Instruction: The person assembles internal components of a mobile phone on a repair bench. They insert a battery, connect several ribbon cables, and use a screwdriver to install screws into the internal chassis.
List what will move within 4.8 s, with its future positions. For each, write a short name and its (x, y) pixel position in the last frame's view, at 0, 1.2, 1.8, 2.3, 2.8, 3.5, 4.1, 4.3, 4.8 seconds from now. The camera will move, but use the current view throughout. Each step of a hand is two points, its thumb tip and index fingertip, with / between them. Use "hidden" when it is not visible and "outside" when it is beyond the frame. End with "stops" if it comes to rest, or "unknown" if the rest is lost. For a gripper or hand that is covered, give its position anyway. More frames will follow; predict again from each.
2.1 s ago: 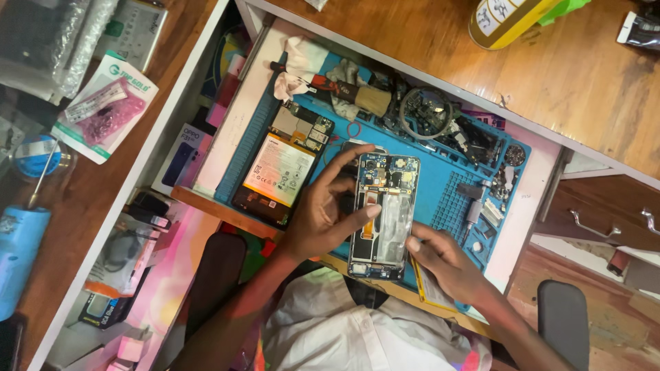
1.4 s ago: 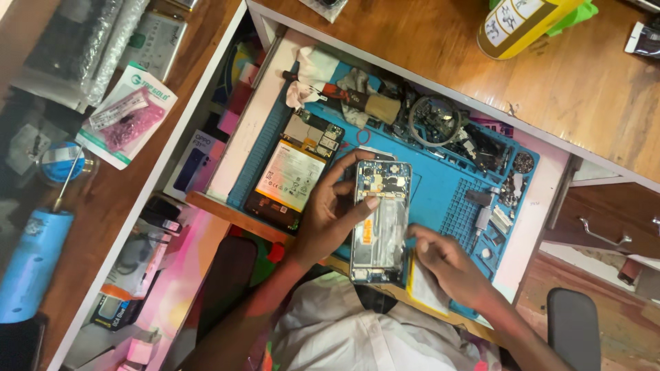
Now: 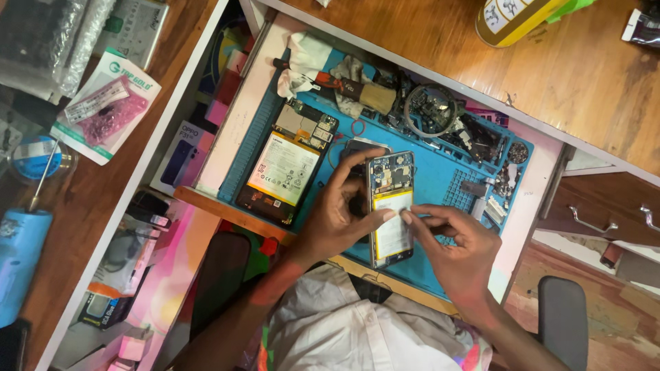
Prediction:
open phone chassis with exposed circuit board: (391, 209) (392, 221) (478, 200) (555, 234) (561, 262) (632, 188) (657, 141) (647, 128) outside
white battery with yellow edges: (393, 225) (397, 228) (450, 194) (476, 199) (470, 207) (556, 167) (577, 131) (578, 123) (587, 122)
black phone back cover with silver rim: (354, 165) (354, 165) (354, 165) (378, 194) (378, 195) (386, 194) (382, 193) (384, 193) (409, 196)
left hand: (391, 218)/(379, 150) (390, 218)/(381, 147) (342, 168)/(345, 147) (391, 223)/(367, 161) (389, 222)/(380, 181) (387, 225)/(382, 185) (385, 221)/(378, 181) (388, 221)/(377, 180) (416, 229)/(399, 182)
right hand: (411, 219)/(416, 206) (422, 217)/(414, 204) (471, 186)/(463, 173) (491, 186)/(481, 174) (482, 190)/(471, 181) (581, 158)/(559, 148) (539, 183)/(552, 150) (529, 175)/(537, 155) (415, 221)/(394, 225)

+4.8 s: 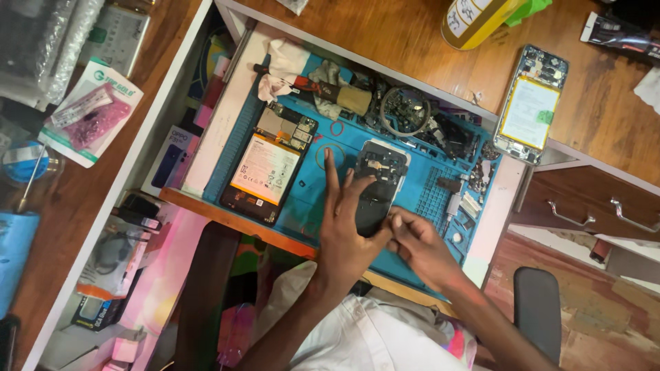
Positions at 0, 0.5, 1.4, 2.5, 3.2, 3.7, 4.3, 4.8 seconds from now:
open phone chassis with exposed circuit board: (531, 104) (531, 104) (531, 104) (531, 104) (531, 104) (531, 104) (540, 67) (546, 54)
black phone back cover with silver rim: (378, 189) (384, 186) (472, 111) (565, 74) (571, 64) (562, 62) (562, 60) (561, 52)
left hand: (390, 221)/(370, 176) (399, 227)/(383, 173) (341, 186)/(334, 166) (333, 182)/(329, 167) (332, 182)/(330, 168) (331, 182)/(330, 171) (332, 182)/(331, 172) (338, 184)/(338, 175)
right hand: (393, 215)/(374, 220) (397, 208)/(384, 215) (493, 134)/(477, 133) (598, 83)/(585, 83) (597, 71)/(604, 74) (560, 80)/(611, 47) (533, 101)/(601, 53) (532, 77)/(593, 37)

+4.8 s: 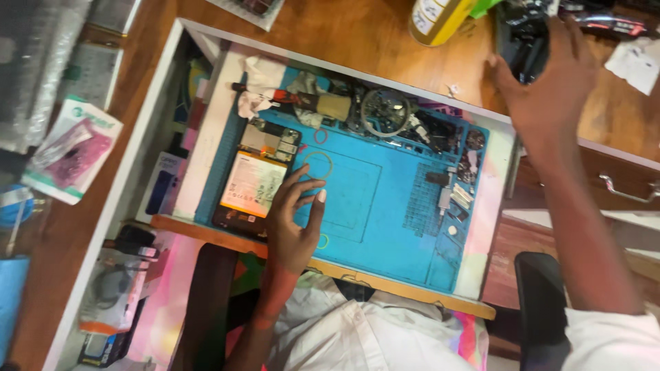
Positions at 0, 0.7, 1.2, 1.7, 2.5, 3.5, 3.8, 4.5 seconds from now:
open phone chassis with exposed circuit board: (507, 46) (492, 47) (492, 47) (492, 47) hidden hidden hidden hidden
black glue tube: (610, 23) (615, 44) (598, 53) stops
black smartphone: hidden hidden hidden hidden (602, 96) (337, 196) (328, 198) (332, 207)
left hand: (321, 194)/(321, 184) (322, 195)/(322, 186) (320, 195)/(322, 187) (319, 195)/(320, 187) (324, 199)/(328, 189) (340, 206)/(333, 184) (354, 215)/(295, 160) (350, 230)/(295, 162)
right hand: (499, 69)/(552, 25) (612, 40)/(629, 40) (575, 13)/outside (593, 25)/outside (616, 138)/(623, 112) (367, 229)/(356, 211) (364, 240)/(353, 217) (366, 246)/(358, 217)

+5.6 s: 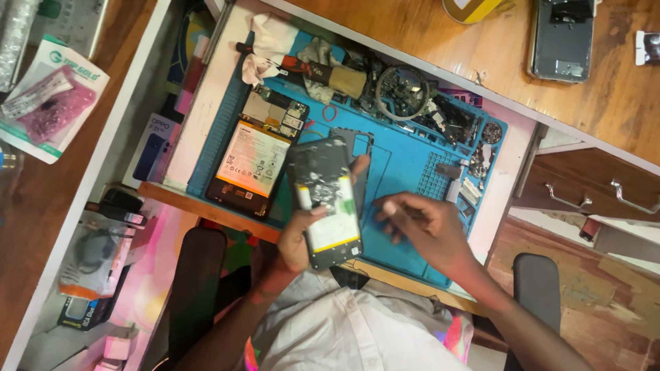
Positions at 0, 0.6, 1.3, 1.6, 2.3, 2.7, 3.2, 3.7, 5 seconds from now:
black smartphone: (326, 203) (404, 177) (391, 187) (385, 192) (386, 194) (380, 194) (377, 183) stops
small silver screwdriver: (453, 191) (453, 191) (453, 191) (460, 184) (477, 166) (436, 164) (454, 144) (437, 137) (406, 154)
left hand: (319, 208)/(339, 166) (365, 203)/(373, 174) (365, 206)/(363, 184) (364, 210)/(356, 189) (361, 213)/(350, 212) (363, 208)/(352, 196) (361, 205)/(365, 192) (373, 182)/(368, 138) (318, 233)/(318, 218)
right hand: (387, 209)/(376, 205) (418, 194)/(416, 194) (401, 206)/(420, 206) (426, 182)/(451, 196) (478, 163)/(466, 167) (424, 173)/(420, 178) (427, 172)/(434, 157) (423, 141)/(454, 102) (415, 157)/(402, 132)

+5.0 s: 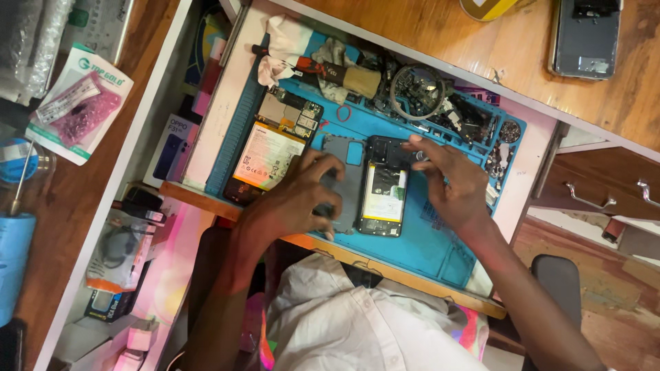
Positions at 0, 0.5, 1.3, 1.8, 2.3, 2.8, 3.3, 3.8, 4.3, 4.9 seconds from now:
small silver screwdriver: (420, 156) (420, 156) (423, 154) (422, 156) (423, 158) (424, 159) (423, 158) (424, 157) (428, 161) (438, 150)
left hand: (329, 232)/(329, 217) (327, 189)/(318, 183) (315, 171)/(313, 163) (319, 160)/(316, 157) (320, 161)/(318, 156) (335, 174)/(337, 168) (348, 184)/(352, 174) (370, 180)/(369, 176) (394, 175)/(390, 166) (399, 179)/(390, 171)
right hand: (429, 159)/(417, 134) (441, 161)/(416, 136) (432, 158)/(418, 132) (420, 164)/(425, 132) (425, 168)/(430, 136) (430, 162)/(430, 136) (449, 158)/(432, 132) (458, 160)/(433, 132) (462, 162)/(436, 136) (434, 159)/(461, 117)

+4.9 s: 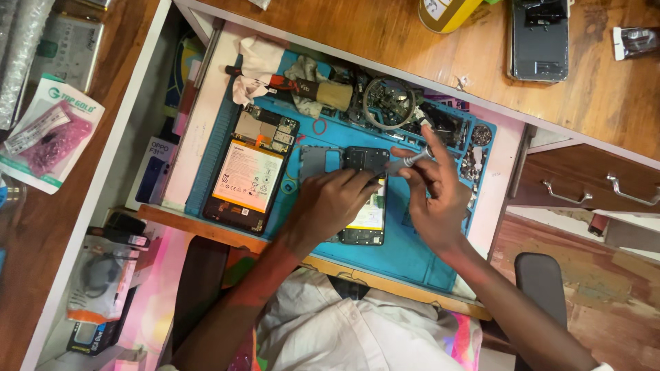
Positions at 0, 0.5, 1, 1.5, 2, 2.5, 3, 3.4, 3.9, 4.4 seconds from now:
small silver screwdriver: (410, 161) (413, 156) (413, 157) (410, 158) (400, 167) (402, 167) (420, 154) (398, 153) (403, 155) (404, 155)
left hand: (377, 191)/(368, 183) (367, 191)/(367, 184) (368, 191)/(366, 184) (367, 191)/(365, 184) (367, 191)/(367, 182) (367, 191)/(369, 183) (370, 191)/(367, 181) (362, 185)/(355, 154) (359, 176)/(357, 153) (351, 178)/(353, 160)
right hand: (408, 169)/(428, 128) (417, 164)/(430, 121) (418, 164)/(429, 123) (415, 163)/(423, 127) (423, 166)/(401, 141) (412, 169)/(403, 147) (412, 163)/(440, 121) (388, 164)/(410, 124) (394, 164)/(416, 126) (396, 165)/(427, 126)

